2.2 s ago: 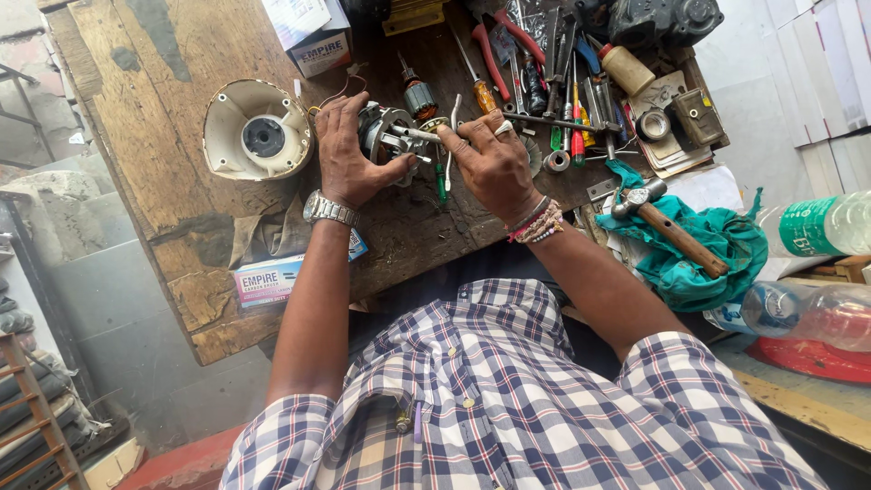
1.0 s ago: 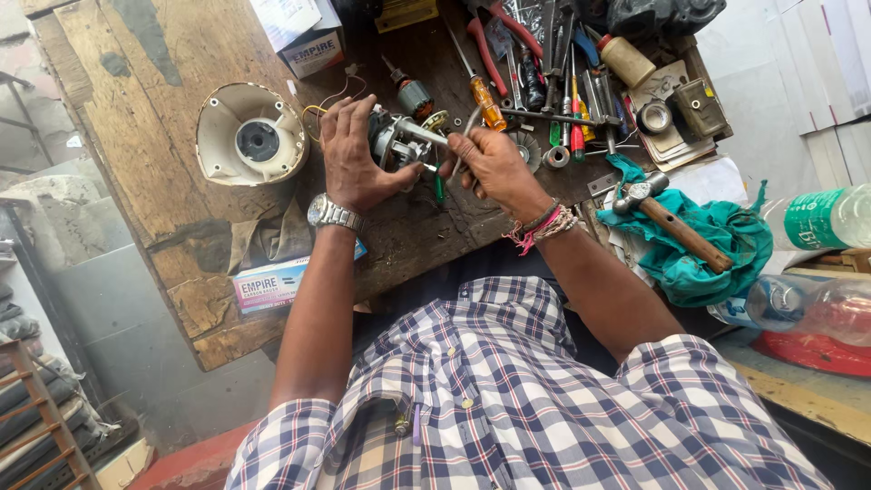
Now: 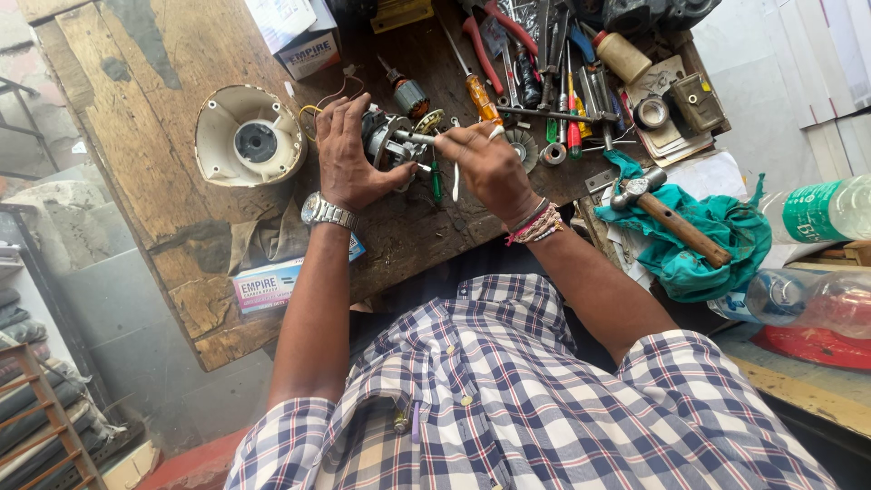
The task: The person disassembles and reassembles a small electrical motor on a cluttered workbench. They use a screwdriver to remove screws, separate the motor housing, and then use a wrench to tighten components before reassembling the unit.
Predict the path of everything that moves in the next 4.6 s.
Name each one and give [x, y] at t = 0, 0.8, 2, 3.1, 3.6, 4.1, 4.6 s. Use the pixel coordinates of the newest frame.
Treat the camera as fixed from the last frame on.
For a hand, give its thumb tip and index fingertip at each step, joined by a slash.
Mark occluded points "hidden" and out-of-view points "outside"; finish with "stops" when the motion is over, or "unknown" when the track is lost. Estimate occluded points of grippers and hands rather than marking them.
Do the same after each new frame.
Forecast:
small electric motor assembly: [385, 140] [385, 139] [387, 139] [373, 128] [373, 126] [371, 126] [364, 124]
T-handle socket wrench: [430, 140] [436, 132] [434, 150] [477, 186] [469, 218] stops
long thin bolt: hidden hidden hidden hidden hidden [468, 128] [417, 153]
left hand: [409, 164]/[366, 95] [407, 161]/[364, 91] [408, 162]/[363, 91] [390, 137]/[348, 82] [392, 136]/[347, 80] [389, 131]/[343, 78] [380, 125]/[333, 70]
right hand: [449, 150]/[435, 136] [456, 156]/[443, 133] [441, 158]/[430, 131] [500, 197]/[489, 184] [484, 120]/[478, 106] [473, 150]/[465, 143] [444, 153]/[435, 146]

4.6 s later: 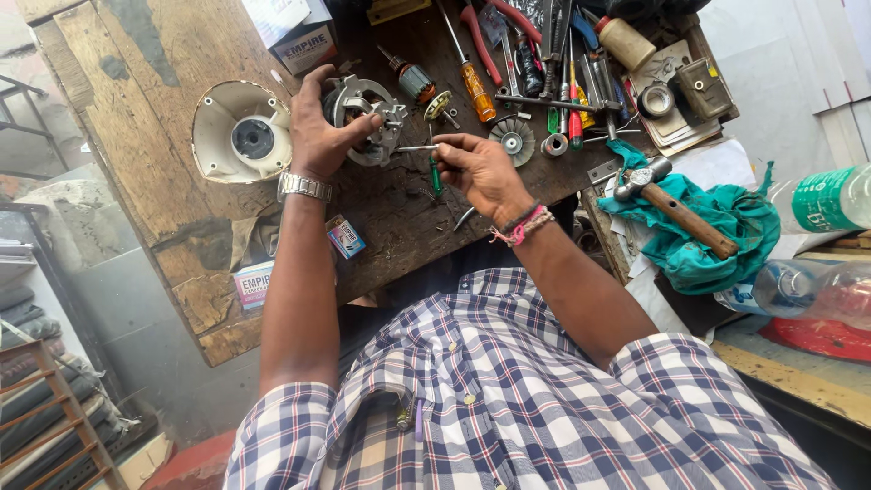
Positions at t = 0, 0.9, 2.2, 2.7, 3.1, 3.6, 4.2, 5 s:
small electric motor assembly: [362, 118] [362, 118] [371, 121] [377, 116] [383, 127] [393, 122] [397, 126] [395, 132]
long thin bolt: [416, 147] [391, 156] hidden hidden hidden hidden hidden hidden
left hand: [378, 120]/[329, 63] [374, 116]/[325, 56] [393, 117]/[336, 49] [378, 113]/[315, 48] [406, 163]/[330, 122] [400, 141]/[362, 90] [414, 143]/[383, 106] [411, 142]/[382, 109]
right hand: [444, 147]/[435, 140] [401, 161]/[395, 154] [402, 179]/[424, 96] [390, 152]/[385, 89] [413, 129]/[417, 117] [432, 166]/[439, 149] [442, 127]/[452, 126] [492, 209]/[491, 188]

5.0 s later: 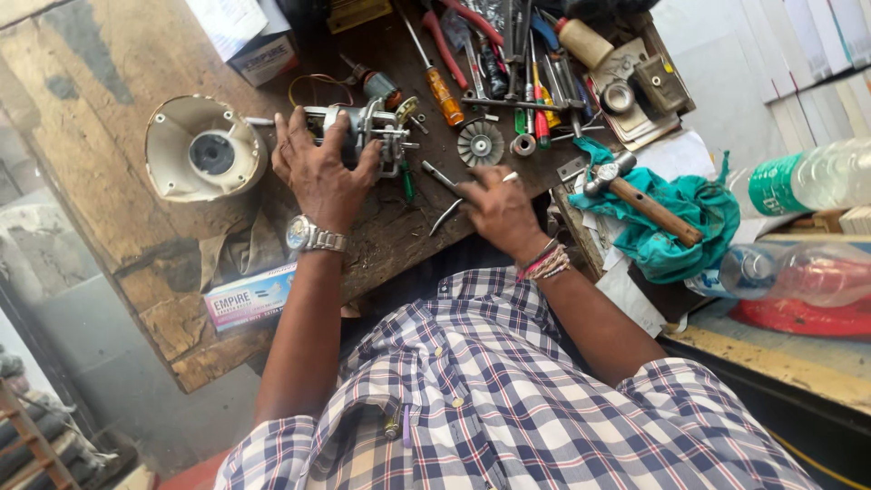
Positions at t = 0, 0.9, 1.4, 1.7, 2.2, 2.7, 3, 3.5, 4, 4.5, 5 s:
T-handle socket wrench: [446, 182] [446, 182] [446, 182] [446, 182] [446, 182] [446, 182] [446, 182] [446, 182] [435, 175] [447, 134] [422, 121]
short steel bushing: [523, 146] [431, 123] [441, 119] [454, 108] [449, 102] [449, 103] [452, 110] [521, 149] [521, 149] hidden hidden
left hand: [377, 147]/[345, 115] [384, 141]/[349, 110] [386, 135]/[349, 105] [384, 130]/[348, 102] [384, 131]/[348, 100] [384, 134]/[349, 102] [384, 137]/[349, 105] [403, 141]/[347, 112] [413, 126]/[341, 101] [411, 135]/[346, 99] [408, 137]/[348, 104]
right hand: [465, 210]/[463, 189] [428, 129]/[434, 105] [440, 124]/[443, 99] [455, 115]/[461, 90] [452, 110]/[458, 83] [450, 111]/[456, 82] [456, 121]/[463, 90] [477, 190]/[461, 181] [472, 191]/[463, 185] [480, 144]/[481, 133] [464, 129]/[460, 117]

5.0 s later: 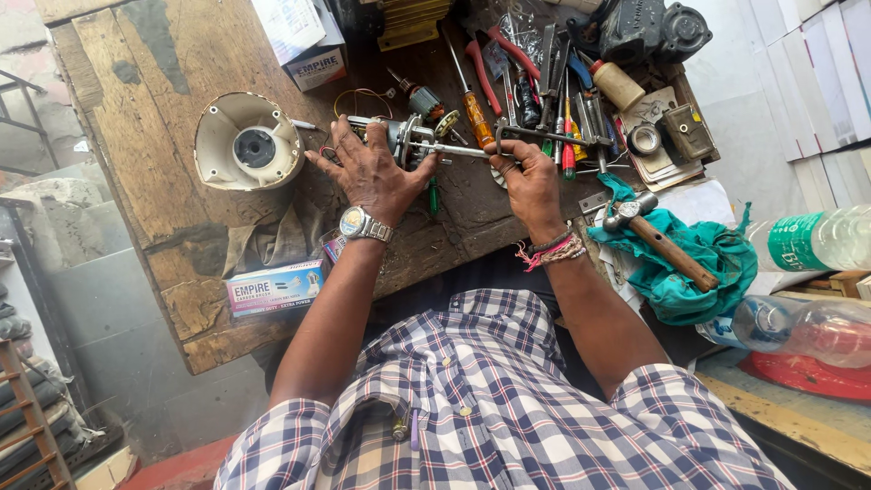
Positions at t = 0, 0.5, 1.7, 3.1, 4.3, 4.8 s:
T-handle socket wrench: [465, 151] [471, 159] [440, 165] [467, 156] [453, 188] [453, 188]
wooden-handled ball-peen hammer: [659, 244] [659, 244] [659, 244] [659, 244] [640, 237] [596, 161]
right hand: [492, 158]/[489, 146] [506, 140]/[520, 115] [471, 181]/[483, 141] [492, 143]/[499, 172] [632, 247]/[643, 226] [566, 165]/[573, 159]

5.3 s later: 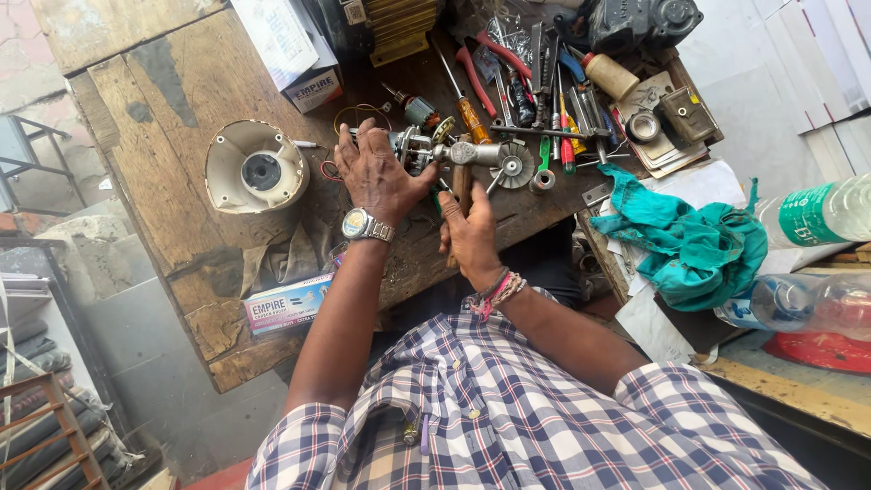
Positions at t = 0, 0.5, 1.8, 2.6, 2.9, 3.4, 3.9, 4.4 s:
T-handle socket wrench: [448, 189] [448, 189] [448, 189] [448, 189] [454, 207] [465, 167] [455, 155] [448, 150]
wooden-handled ball-peen hammer: [461, 188] [466, 192] [487, 174] [657, 228] stops
left hand: [437, 166]/[385, 134] [437, 167]/[383, 135] [437, 169]/[383, 139] [436, 164]/[362, 112] [418, 158]/[351, 126] [419, 158]/[362, 138] [417, 164]/[365, 140] [421, 165]/[375, 112]
right hand: [446, 193]/[455, 180] [453, 189]/[458, 181] [471, 186]/[477, 180] [477, 244]/[466, 212] [491, 233]/[477, 222] [489, 177]/[493, 161] [467, 161]/[467, 148] [471, 147]/[461, 143]

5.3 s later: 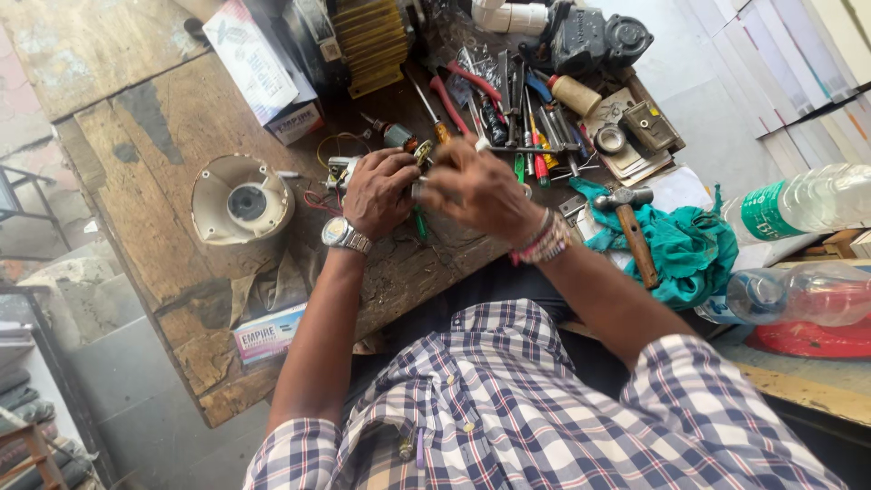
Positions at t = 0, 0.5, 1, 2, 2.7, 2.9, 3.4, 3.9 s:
T-handle socket wrench: [423, 182] [442, 185] [439, 175] [435, 192] [436, 179] stops
right hand: [425, 197]/[432, 181] [452, 160]/[439, 188] [423, 219]/[415, 225] [430, 218]/[419, 218] [437, 164]/[434, 155] [439, 195]/[452, 130] [459, 178]/[460, 149] [448, 201]/[467, 143]

